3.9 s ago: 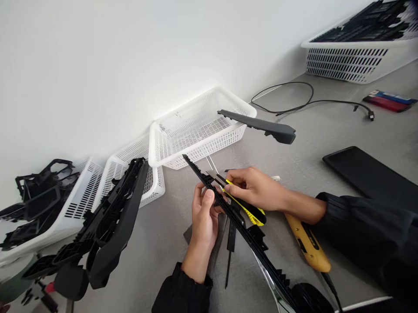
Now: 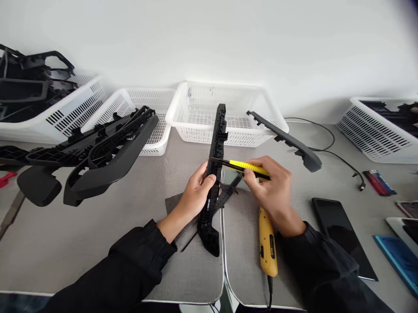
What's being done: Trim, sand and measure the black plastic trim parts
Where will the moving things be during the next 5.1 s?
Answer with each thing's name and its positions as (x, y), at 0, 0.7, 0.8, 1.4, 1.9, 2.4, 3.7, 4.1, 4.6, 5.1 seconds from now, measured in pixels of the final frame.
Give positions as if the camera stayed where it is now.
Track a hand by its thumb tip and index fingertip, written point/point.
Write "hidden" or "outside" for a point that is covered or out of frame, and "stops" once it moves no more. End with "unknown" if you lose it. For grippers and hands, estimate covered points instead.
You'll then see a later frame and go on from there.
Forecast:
yellow and black utility knife: (243, 167) (244, 167) (248, 164) (248, 160) (250, 160) (250, 160) (250, 164) (245, 168) (250, 161) (249, 163)
right hand: (247, 170)/(244, 170) (252, 167)/(249, 167) (252, 167)/(249, 167) (251, 164)/(249, 163) (254, 162)/(251, 162) (255, 162)/(253, 161) (252, 166)/(250, 168) (250, 167)/(248, 169) (253, 165)/(251, 166) (253, 164)/(251, 165)

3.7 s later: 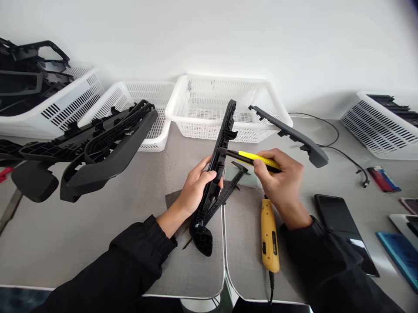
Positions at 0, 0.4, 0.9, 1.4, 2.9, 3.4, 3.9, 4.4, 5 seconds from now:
long glossy black plastic trim part: (214, 176) (213, 176) (213, 176) (213, 176) (208, 182) (214, 161) (210, 156) stops
yellow and black utility knife: (252, 159) (246, 164) (252, 157) (251, 159) (238, 166) (249, 152) (246, 155) stops
left hand: (217, 171)/(221, 157) (217, 171)/(221, 159) (217, 171)/(221, 158) (217, 171)/(221, 157) (213, 173)/(211, 166) (215, 172)/(217, 155) (206, 158)/(213, 154) (205, 158)/(212, 152) (208, 158)/(214, 155)
right hand: (254, 162)/(252, 163) (252, 163)/(250, 165) (255, 161)/(253, 162) (255, 160)/(253, 160) (245, 166)/(242, 167) (253, 154)/(250, 154) (249, 156)/(247, 156) (248, 157)/(248, 161) (248, 158)/(250, 163)

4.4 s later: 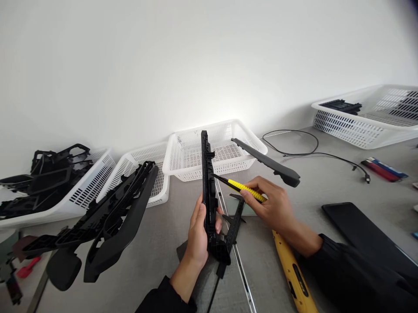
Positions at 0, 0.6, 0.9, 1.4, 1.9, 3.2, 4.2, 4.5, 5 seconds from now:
yellow and black utility knife: (241, 188) (242, 188) (242, 190) (238, 197) (240, 192) (239, 193) (237, 192) (241, 183) (239, 188)
left hand: (205, 202)/(211, 192) (207, 201)/(213, 195) (207, 202)/(213, 195) (208, 201)/(215, 196) (213, 206)/(217, 203) (218, 212)/(218, 207) stops
right hand: (242, 190)/(244, 193) (242, 191)/(246, 195) (242, 192)/(245, 195) (242, 195)/(242, 198) (243, 192)/(243, 195) (243, 191)/(244, 191) (241, 190)/(242, 191) (245, 181)/(247, 182) (240, 192)/(249, 190)

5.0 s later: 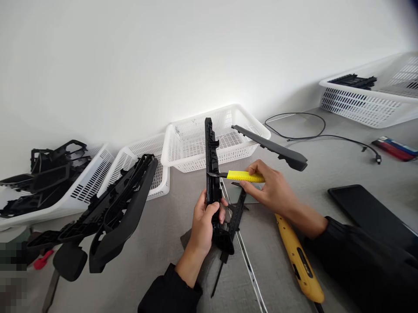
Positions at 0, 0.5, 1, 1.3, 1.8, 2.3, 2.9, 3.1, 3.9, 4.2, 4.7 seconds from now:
long glossy black plastic trim part: (213, 185) (215, 172) (211, 172) (209, 171) stops
yellow and black utility knife: (240, 177) (242, 173) (239, 187) (241, 182) (244, 180) (243, 182) (239, 187) (237, 190) (239, 188) (239, 188) (240, 184)
left hand: (220, 201)/(220, 198) (220, 200)/(221, 198) (218, 197)/(222, 195) stops
right hand: (242, 180)/(251, 178) (243, 176)/(249, 174) (241, 187)/(245, 189) (244, 182)/(248, 185) (244, 182)/(249, 185) (245, 183)/(250, 186) (242, 189)/(247, 190) (239, 191)/(244, 192) (241, 189)/(244, 189) stops

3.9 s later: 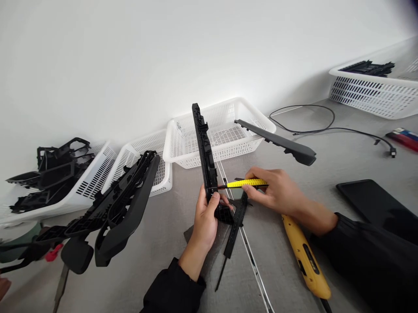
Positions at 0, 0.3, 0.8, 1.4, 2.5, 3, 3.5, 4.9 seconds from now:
long glossy black plastic trim part: (208, 165) (208, 165) (209, 165) (215, 163) (233, 169) (232, 167) (230, 167) (200, 162)
yellow and black utility knife: (242, 183) (242, 184) (243, 179) (245, 177) (255, 175) (255, 175) (258, 166) (245, 182)
left hand: (219, 190)/(221, 187) (219, 190)/(221, 187) (220, 190)/(222, 187) (221, 193)/(222, 189) (221, 197)/(227, 205) (220, 196)/(226, 204) (219, 196)/(225, 202) (222, 196)/(204, 172)
right hand: (244, 185)/(247, 185) (243, 185)/(247, 186) (243, 184)/(247, 184) (247, 178)/(251, 179) (251, 170)/(266, 176) (250, 167)/(265, 175) (255, 160)/(266, 170) (242, 183)/(248, 184)

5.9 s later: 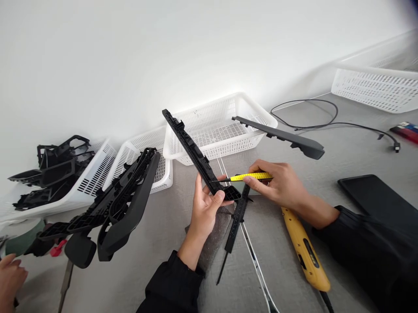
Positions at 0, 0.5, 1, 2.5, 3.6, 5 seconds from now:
long glossy black plastic trim part: (196, 158) (196, 158) (196, 158) (209, 158) (207, 147) (212, 146)
left hand: (224, 190)/(203, 167) (224, 190)/(202, 167) (224, 190)/(203, 167) (228, 201)/(217, 177) (232, 197)/(218, 176) (233, 197)/(216, 171)

